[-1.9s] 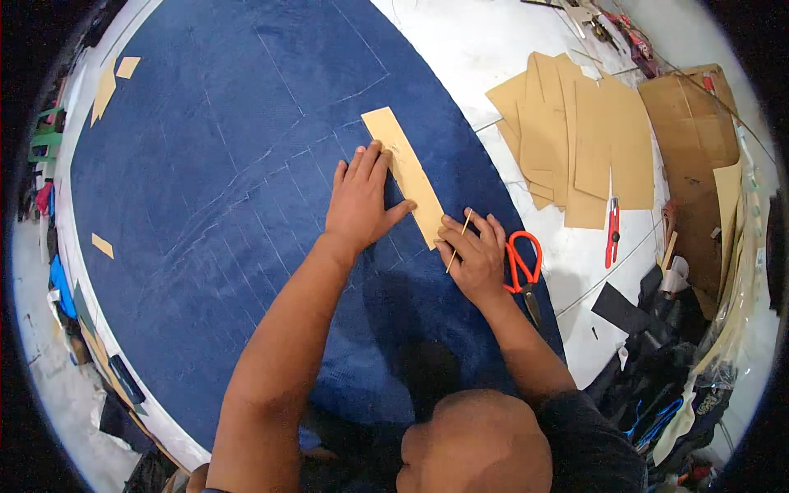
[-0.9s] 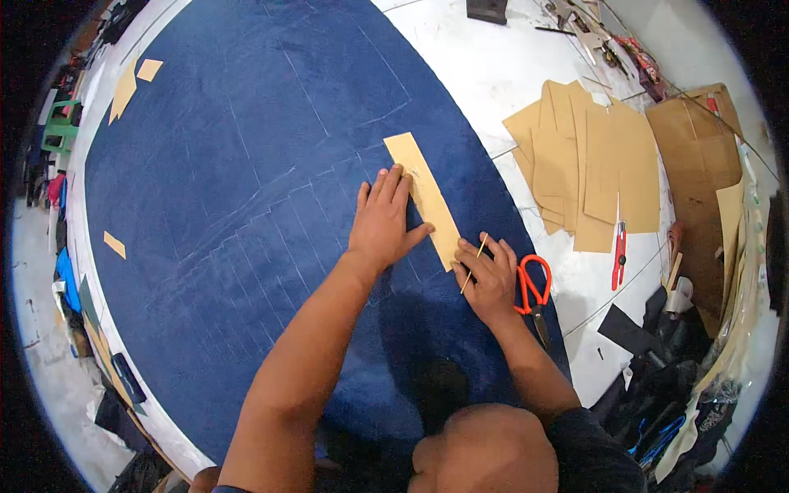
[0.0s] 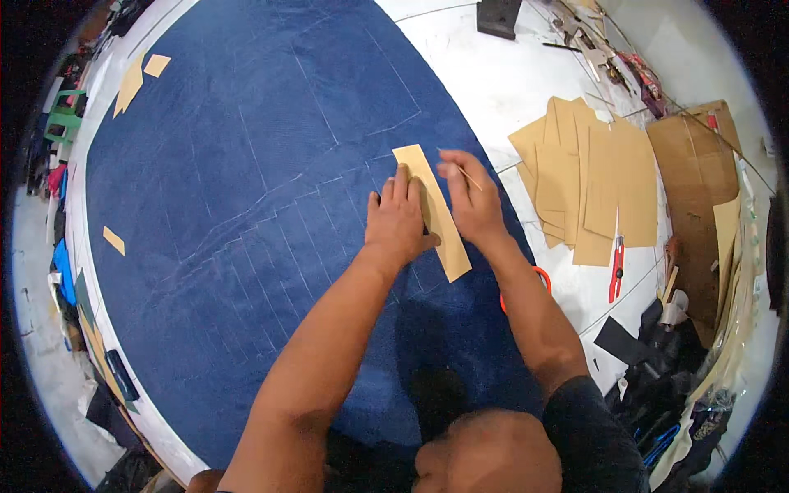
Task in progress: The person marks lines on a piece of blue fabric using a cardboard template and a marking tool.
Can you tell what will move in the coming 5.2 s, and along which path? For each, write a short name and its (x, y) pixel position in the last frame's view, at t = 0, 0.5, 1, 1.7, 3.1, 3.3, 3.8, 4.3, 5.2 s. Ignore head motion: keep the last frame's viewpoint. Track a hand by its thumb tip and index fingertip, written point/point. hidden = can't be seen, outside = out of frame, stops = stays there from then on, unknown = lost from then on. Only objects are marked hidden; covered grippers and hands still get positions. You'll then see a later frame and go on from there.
thin yellow marking pen: (466, 175) hidden hidden hidden hidden hidden hidden (475, 268) (487, 254)
left hand: (433, 239)/(412, 174) (433, 242)/(413, 172) (432, 242)/(412, 170) (432, 242)/(414, 167) (428, 241)/(415, 167) (431, 238)/(417, 163) (429, 239)/(414, 162) (425, 239)/(413, 165) (439, 258)/(435, 196)
right hand: (451, 164)/(445, 151) (400, 144)/(400, 137) (401, 144)/(400, 139) (405, 137)/(406, 135) (438, 193)/(441, 187) (436, 176)/(437, 170) (459, 234)/(456, 227) (466, 273)/(464, 254) (484, 257)/(479, 250)

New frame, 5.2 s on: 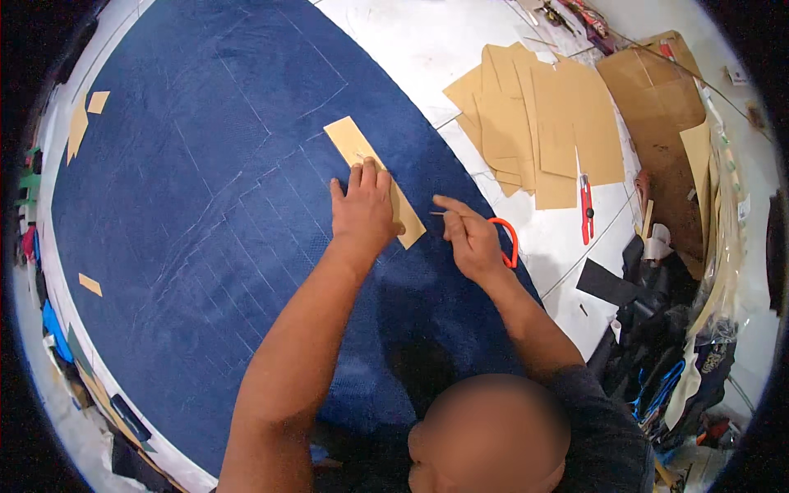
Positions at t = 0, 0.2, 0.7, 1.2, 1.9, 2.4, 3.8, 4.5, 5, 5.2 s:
wide cardboard strip template: (376, 180) (376, 180) (376, 180) (375, 181) (375, 181) (375, 181) (392, 169) (399, 167) stops
thin yellow marking pen: (444, 214) (444, 223) (442, 233) (428, 251) (426, 254) (428, 252) (439, 222) (451, 218) stops
left hand: (396, 228)/(379, 165) (397, 228)/(379, 166) (396, 228)/(379, 167) (396, 228)/(379, 167) (399, 228)/(378, 166) (407, 233)/(379, 167) (407, 192)/(380, 143) (402, 181)/(378, 134) stops
right hand: (440, 217)/(434, 211) (435, 219)/(429, 210) (433, 229)/(431, 222) (422, 248)/(419, 242) (417, 251)/(414, 246) (421, 249)/(417, 245) (427, 226)/(427, 209) (435, 222)/(436, 203) stops

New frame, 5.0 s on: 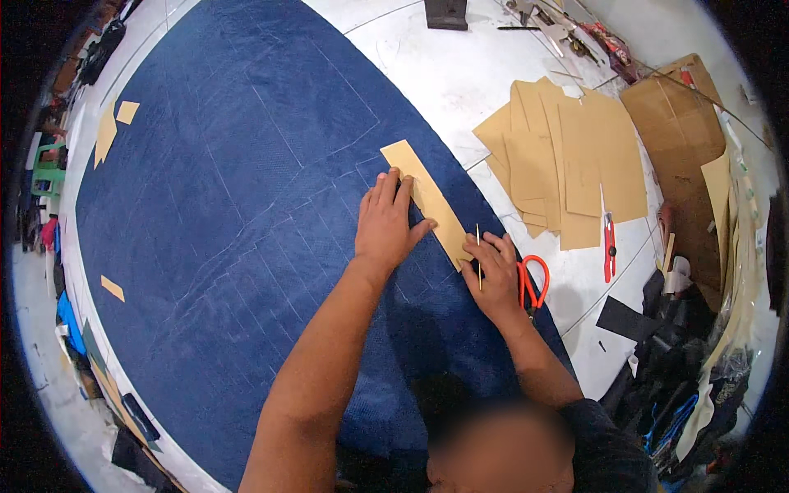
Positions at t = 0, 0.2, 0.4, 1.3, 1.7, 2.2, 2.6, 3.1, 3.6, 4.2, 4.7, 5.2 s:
thin yellow marking pen: (478, 256) (480, 258) (478, 256) (476, 258) hidden hidden hidden hidden hidden hidden hidden (457, 219)
right hand: (464, 260)/(465, 241) (465, 261)/(466, 242) (463, 260)/(465, 242) (461, 262)/(463, 244) (474, 219)/(474, 201) (389, 138)/(389, 134) (388, 142)/(389, 138) (390, 133)/(391, 131) (405, 131)/(408, 129) (419, 146)/(418, 142) (428, 162)/(425, 157) (456, 218)/(455, 209)

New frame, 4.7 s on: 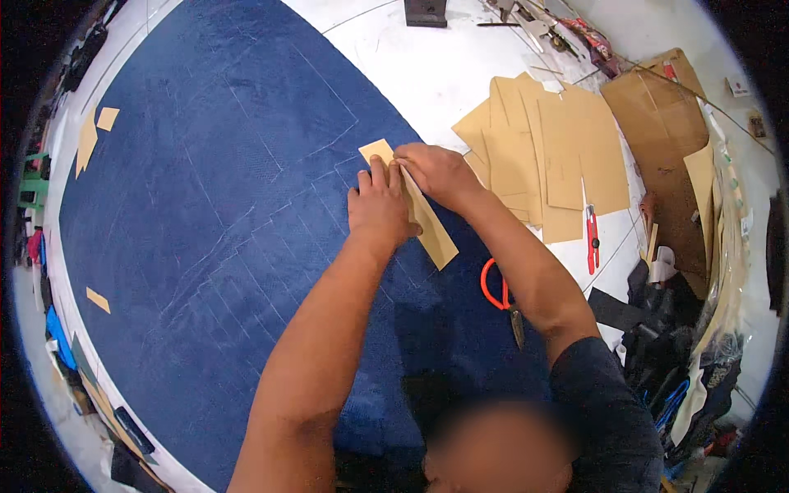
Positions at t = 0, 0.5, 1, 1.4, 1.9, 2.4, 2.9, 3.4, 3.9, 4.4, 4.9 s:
thin yellow marking pen: hidden (436, 217) (458, 241) (446, 260) (455, 256) (466, 253) (469, 260) (454, 282) (455, 284) (461, 271) (467, 258)
left hand: (414, 230)/(391, 159) (411, 228)/(387, 157) (406, 229)/(386, 156) (412, 232)/(409, 178) (427, 250)/(412, 191) stops
right hand: (406, 161)/(403, 156) (436, 216)/(434, 208) (456, 251)/(451, 239) (442, 267)/(439, 251) (464, 246)/(461, 230) (462, 248)/(458, 238) (465, 259)/(463, 251) (447, 277)/(445, 270) (446, 277)/(447, 270) (450, 267)/(452, 260) (459, 254)/(460, 248)

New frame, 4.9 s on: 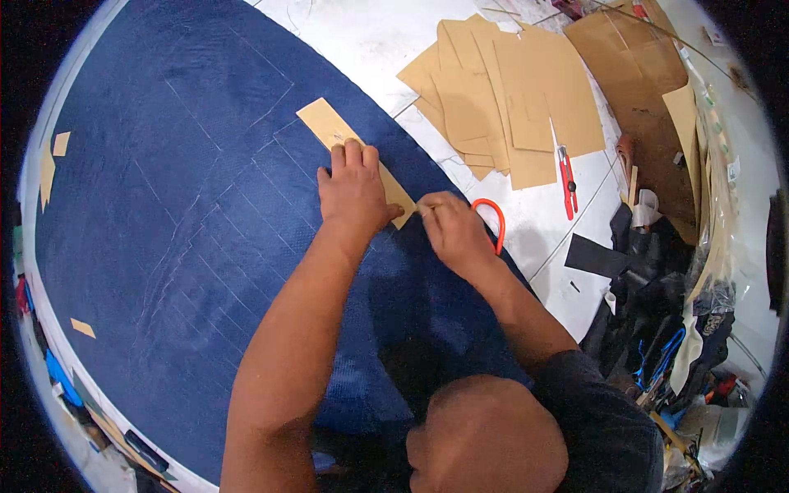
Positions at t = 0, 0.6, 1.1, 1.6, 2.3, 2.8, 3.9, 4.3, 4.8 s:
wide cardboard strip template: (357, 161) (268, 257) (240, 322) (240, 318) (280, 284) (306, 236) (125, 171) stops
thin yellow marking pen: (430, 213) (366, 335) (338, 329) (281, 303) (313, 268) (344, 256) (385, 331) (395, 329) (309, 292)
narrow cardboard strip template: (292, 393) (292, 393) (292, 393) (278, 404) (288, 391) (235, 404) (215, 414) (217, 424) (236, 467)
left hand: (393, 207)/(367, 151) (292, 280)/(262, 246) (293, 441)/(290, 440) (299, 402)/(285, 391) (292, 393)/(281, 389) (247, 403)/(247, 399) (223, 405)/(223, 408) (226, 409)/(215, 415) (245, 458)/(239, 463)
right hand: (421, 209)/(422, 202) (360, 336)/(352, 328) (329, 346)/(325, 331) (289, 316)/(279, 307) (312, 288)/(309, 276) (332, 272)/(326, 262) (379, 349)/(377, 343) (385, 338)/(382, 334) (319, 314)/(300, 303)

